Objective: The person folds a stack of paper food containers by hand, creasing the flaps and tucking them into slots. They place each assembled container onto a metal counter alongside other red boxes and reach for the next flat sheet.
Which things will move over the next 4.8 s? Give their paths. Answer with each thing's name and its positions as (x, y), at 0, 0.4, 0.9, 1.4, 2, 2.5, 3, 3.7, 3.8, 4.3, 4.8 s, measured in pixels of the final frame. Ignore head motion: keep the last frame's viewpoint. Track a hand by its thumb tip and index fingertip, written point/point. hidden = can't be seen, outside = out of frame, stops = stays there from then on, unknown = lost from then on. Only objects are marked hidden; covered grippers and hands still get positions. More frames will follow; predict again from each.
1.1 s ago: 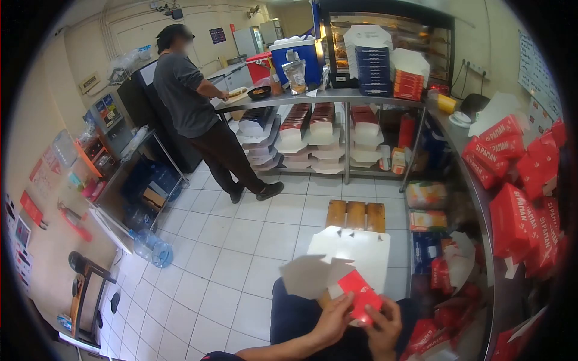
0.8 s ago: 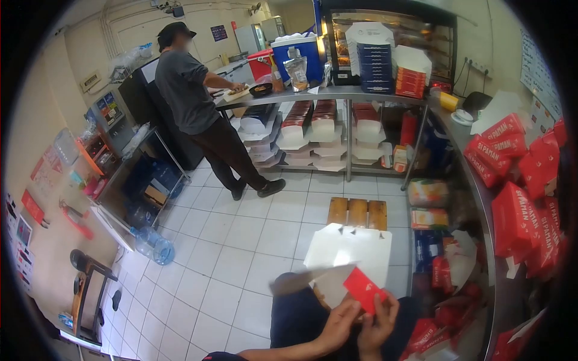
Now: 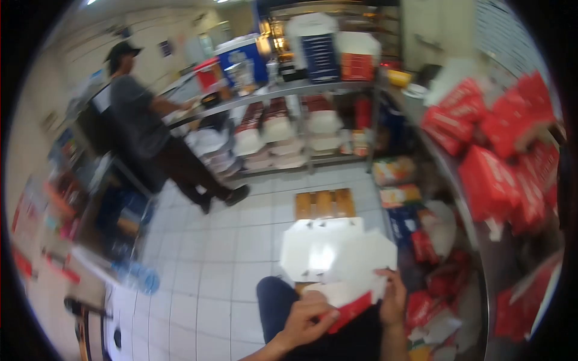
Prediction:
red and white paper food container: (354, 291) (348, 300) (450, 290) hidden hidden hidden hidden hidden hidden hidden hidden
red and white paper food container: (321, 247) (321, 247) (324, 249) (322, 241) (365, 297) (360, 293) (364, 293) (340, 301) (339, 301) (337, 284) (331, 291)
left hand: (336, 311)/(331, 314) (337, 301)/(324, 307) (343, 281)/(347, 259) (335, 260)/(334, 260) (346, 317)/(351, 311) (347, 310)/(342, 288) (331, 315)/(336, 304) (332, 318)/(343, 291) (333, 319)/(344, 292) (340, 310)/(348, 288) (334, 300)/(345, 282)
right hand: (384, 282)/(374, 276) (348, 312)/(354, 296) (441, 310)/(463, 306) (400, 316)/(419, 302) (381, 316)/(397, 292) (367, 310)/(369, 298) (376, 304)/(378, 293) (346, 323)/(345, 313) (345, 323)/(344, 314) (356, 299)/(360, 287) (361, 303)/(363, 290)

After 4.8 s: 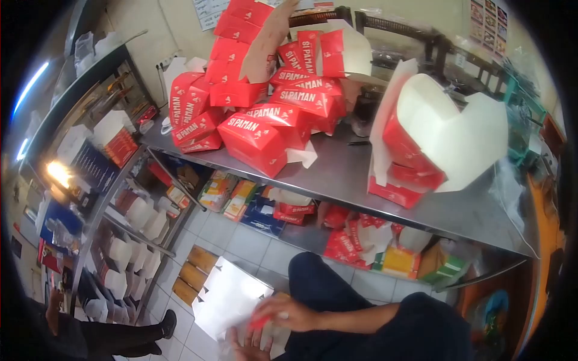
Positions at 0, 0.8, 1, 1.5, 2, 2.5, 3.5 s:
red and white paper food container: (260, 327) (236, 327) (216, 329) (260, 326) (273, 318) (326, 228) hidden
red and white paper food container: (229, 296) (229, 296) (229, 296) (229, 296) (229, 296) (229, 302) (268, 341)
left hand: (246, 346)/(240, 327) (230, 338)/(236, 321) (232, 345)/(235, 334) (238, 345)/(245, 349) (252, 327)/(250, 336) (261, 312)/(247, 300) outside/(267, 353)
right hand: (272, 323)/(258, 318) (259, 340)/(247, 327) (264, 337)/(249, 322) (264, 309)/(255, 299) (283, 335)/(271, 317) (336, 251)/(348, 229) (266, 341)/(256, 324)

